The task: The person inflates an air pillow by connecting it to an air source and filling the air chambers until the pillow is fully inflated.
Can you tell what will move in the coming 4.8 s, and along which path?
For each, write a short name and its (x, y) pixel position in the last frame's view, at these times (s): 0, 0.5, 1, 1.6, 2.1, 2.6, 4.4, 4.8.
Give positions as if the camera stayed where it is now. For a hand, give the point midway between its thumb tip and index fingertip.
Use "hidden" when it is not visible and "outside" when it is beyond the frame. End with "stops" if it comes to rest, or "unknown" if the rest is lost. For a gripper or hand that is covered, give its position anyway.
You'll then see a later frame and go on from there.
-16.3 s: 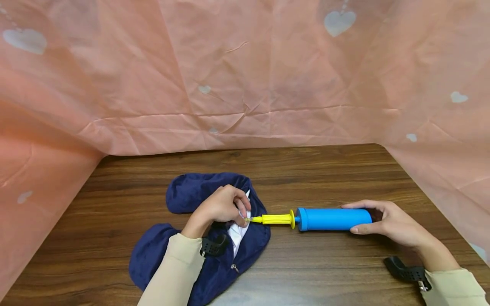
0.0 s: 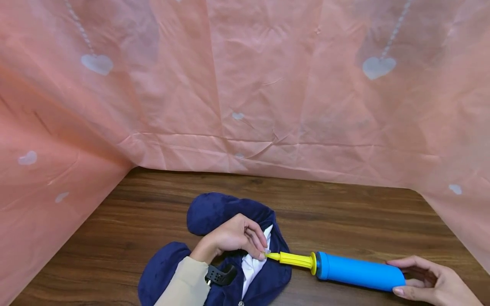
blue hand air pump with yellow nozzle: (349, 271) (365, 274) (380, 276) (345, 271) (368, 274) (391, 277) (402, 277) (376, 274)

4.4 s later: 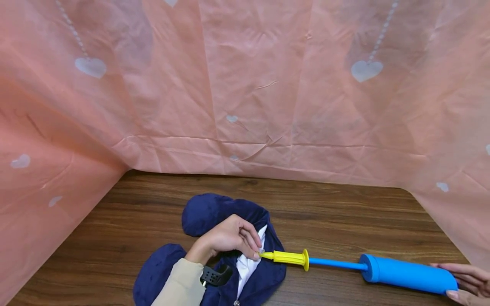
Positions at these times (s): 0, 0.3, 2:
blue hand air pump with yellow nozzle: (393, 273) (368, 271) (397, 273)
right hand: (442, 271) (416, 273) (453, 275)

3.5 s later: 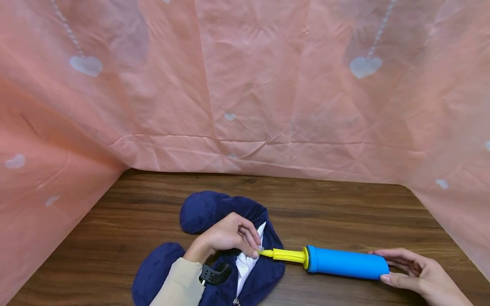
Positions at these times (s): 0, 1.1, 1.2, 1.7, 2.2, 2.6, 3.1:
blue hand air pump with yellow nozzle: (337, 263) (395, 269) (393, 269) (361, 265) (336, 263) (345, 266) hidden
right hand: (382, 262) (450, 272) (445, 272) (407, 265) (382, 265) (393, 265) unknown

